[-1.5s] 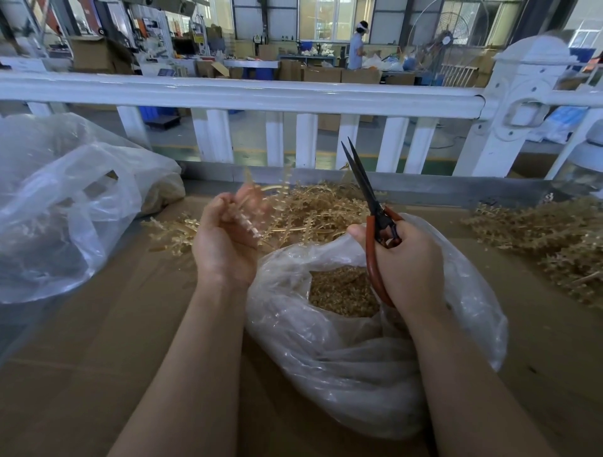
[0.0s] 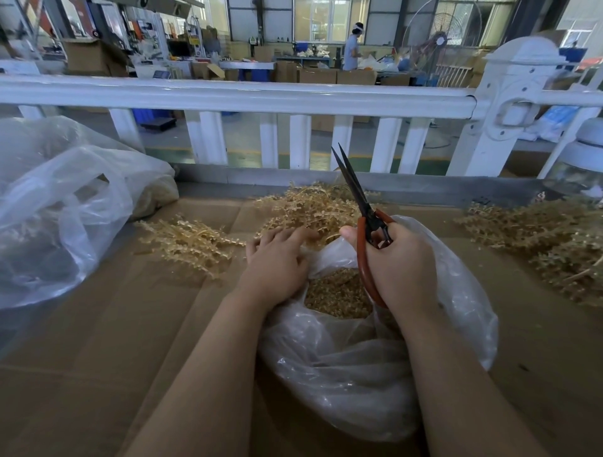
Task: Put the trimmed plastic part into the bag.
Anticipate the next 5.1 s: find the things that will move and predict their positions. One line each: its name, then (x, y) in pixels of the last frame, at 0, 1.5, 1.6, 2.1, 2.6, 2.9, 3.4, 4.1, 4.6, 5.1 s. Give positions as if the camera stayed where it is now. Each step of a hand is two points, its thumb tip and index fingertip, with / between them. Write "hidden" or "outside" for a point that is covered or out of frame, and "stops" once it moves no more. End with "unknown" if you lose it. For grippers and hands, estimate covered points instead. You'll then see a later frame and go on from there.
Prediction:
red-handled scissors: (370, 219) (367, 222) (367, 222) (367, 214) (384, 205) (381, 206) (396, 199) (396, 201) (394, 206) (373, 209)
gold plastic sprue: hidden hidden (253, 202) (309, 201) (323, 206) (327, 208) (329, 234) (329, 221) (325, 221) (309, 218)
left hand: (303, 252)/(318, 230) (268, 222)/(270, 216) (248, 207)/(253, 207) (300, 198)/(299, 188) (313, 204)/(310, 195) (322, 208)/(318, 201) (277, 182)/(341, 221) (334, 237)/(330, 222) (325, 231)/(318, 217) (341, 241)/(339, 240)
right hand: (344, 227)/(360, 240) (341, 230)/(362, 238) (339, 229)/(361, 237) (346, 221)/(352, 247) (355, 221)/(360, 241) (350, 222)/(350, 230) (360, 232)/(358, 216) (357, 226)/(356, 208) (359, 216)/(351, 224) (341, 231)/(340, 235)

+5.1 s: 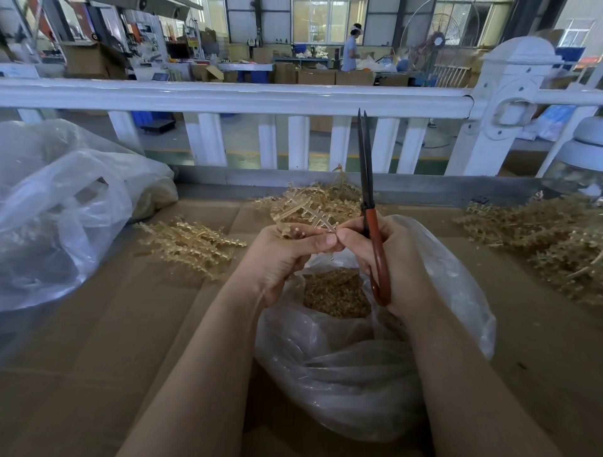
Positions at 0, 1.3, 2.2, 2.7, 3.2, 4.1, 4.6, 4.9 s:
red-handled scissors: (369, 209) (342, 235) stops
gold plastic sprue: (306, 219) (273, 211) (266, 211) (271, 212) (269, 212) (273, 212) (278, 220) (279, 221)
left hand: (338, 241)/(336, 240) (306, 223)/(299, 209) (300, 221)/(292, 217) (304, 229)/(296, 227) (308, 234)/(306, 230) (294, 212)/(290, 221) (300, 217)/(302, 219) (301, 218)/(302, 221)
right hand: (338, 231)/(338, 235) (318, 256)/(338, 243) stops

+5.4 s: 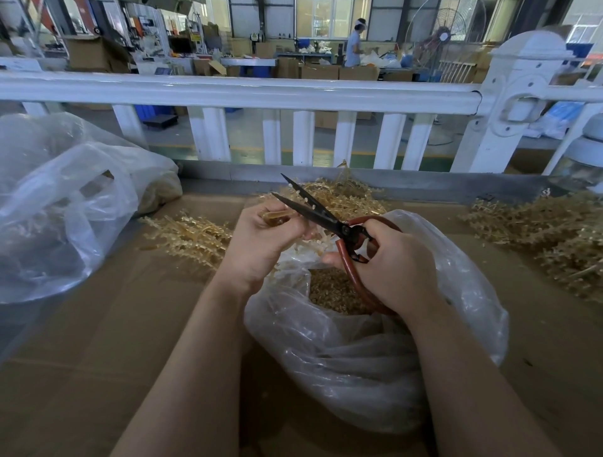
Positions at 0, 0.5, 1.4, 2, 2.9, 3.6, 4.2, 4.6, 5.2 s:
red-handled scissors: (346, 232) (347, 231) (347, 231) (346, 233) (345, 232) (347, 230) (367, 212) (392, 199) (367, 207)
gold plastic sprue: (290, 221) (292, 222) (295, 223) (299, 228) (300, 227) (303, 227) (319, 223) (332, 207) (319, 202)
left hand: (312, 223)/(313, 224) (305, 213)/(312, 208) (308, 219)/(311, 214) (314, 227)/(314, 222) (305, 220)/(310, 211) (310, 219)/(315, 215) (321, 212)/(314, 207) (343, 239)/(341, 242) (335, 225)/(338, 233)
right hand: (326, 249)/(344, 238) (328, 247)/(343, 239) (323, 248)/(344, 239) (324, 252)/(341, 239) (322, 250)/(343, 240) (323, 251)/(349, 248) (341, 234)/(345, 238) (362, 217)/(360, 226) (334, 233)/(344, 231)

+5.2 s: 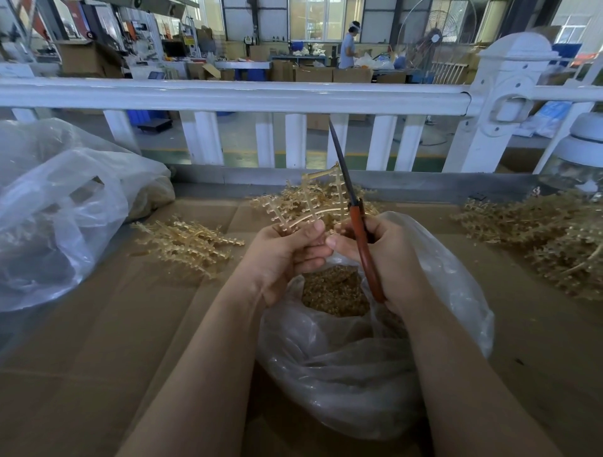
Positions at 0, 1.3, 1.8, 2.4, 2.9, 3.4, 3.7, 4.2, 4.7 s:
red-handled scissors: (357, 209) (333, 234) stops
gold plastic sprue: (309, 205) (259, 195) (258, 195) (253, 194) (256, 195) stops
left hand: (325, 228)/(329, 236) (287, 217)/(288, 213) (287, 217)/(285, 210) (287, 215)/(284, 209) (292, 220)/(287, 212) (294, 222)/(289, 215) (293, 223)/(287, 216) (287, 216)/(286, 214) (288, 219)/(291, 218)
right hand: (325, 236)/(335, 234) (311, 256)/(340, 245) (309, 255)/(334, 242) (311, 254)/(333, 242) (311, 254)/(336, 244) (310, 256)/(329, 236) (313, 256)/(331, 240) (311, 256)/(332, 239) (313, 253)/(341, 246)

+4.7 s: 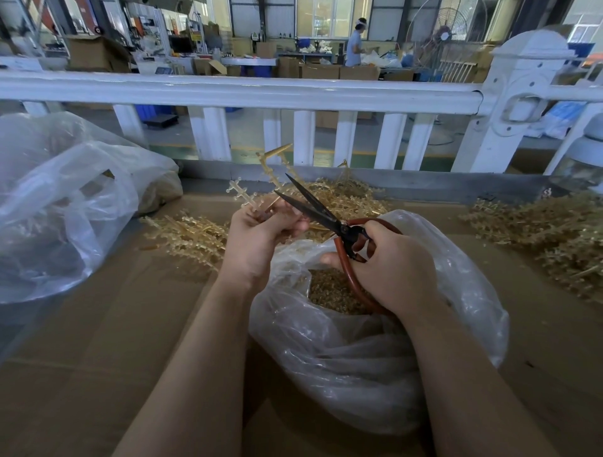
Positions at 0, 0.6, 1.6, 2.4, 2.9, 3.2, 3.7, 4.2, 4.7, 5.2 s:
red-handled scissors: (344, 231) (345, 232) (345, 231) (345, 230) (345, 229) (345, 229) (346, 233) (358, 210) (362, 211) (345, 231)
gold plastic sprue: (271, 190) (274, 191) (281, 192) (281, 191) (280, 191) (281, 192) (268, 192) (310, 205) (307, 205) (287, 206)
left hand: (298, 215)/(301, 215) (301, 216)/(303, 217) (303, 215)/(301, 216) (304, 211)/(303, 220) (302, 211)/(304, 211) (302, 210)/(306, 208) (286, 206)/(288, 204) (331, 228)/(328, 226) (313, 212)/(310, 217) (296, 207)/(292, 209)
right hand: (323, 249)/(350, 243) (325, 250)/(355, 251) (324, 249)/(359, 250) (324, 249)/(357, 251) (323, 249)/(355, 248) (324, 249)/(359, 252) (326, 246)/(348, 240) (337, 229)/(343, 241) (337, 227)/(350, 238) (323, 247)/(345, 239)

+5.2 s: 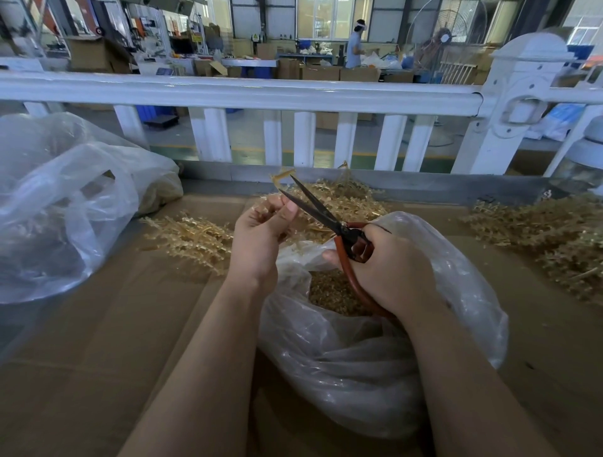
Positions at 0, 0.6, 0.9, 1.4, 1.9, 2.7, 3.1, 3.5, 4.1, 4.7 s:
red-handled scissors: (345, 232) (344, 231) (344, 231) (345, 229) (345, 232) (346, 230) (345, 231) (351, 228) (354, 220) (374, 208)
gold plastic sprue: (287, 207) (299, 211) (298, 210) (304, 213) (300, 216) (306, 218) (304, 218) (300, 222) (314, 222) (322, 217)
left hand: (296, 208)/(292, 210) (306, 220)/(301, 222) (308, 216)/(303, 217) (313, 219)/(310, 220) (303, 214)/(305, 216) (312, 218)/(314, 220) (303, 214)/(307, 219) (288, 209)/(294, 207) (305, 214)/(308, 209) (330, 223)/(326, 228)
right hand: (323, 248)/(345, 240) (323, 250)/(354, 249) (323, 248)/(354, 250) (323, 245)/(357, 251) (324, 248)/(352, 249) (325, 246)/(358, 252) (325, 245)/(354, 246) (328, 244)/(352, 241) (334, 238)/(344, 246) (353, 231)/(356, 240)

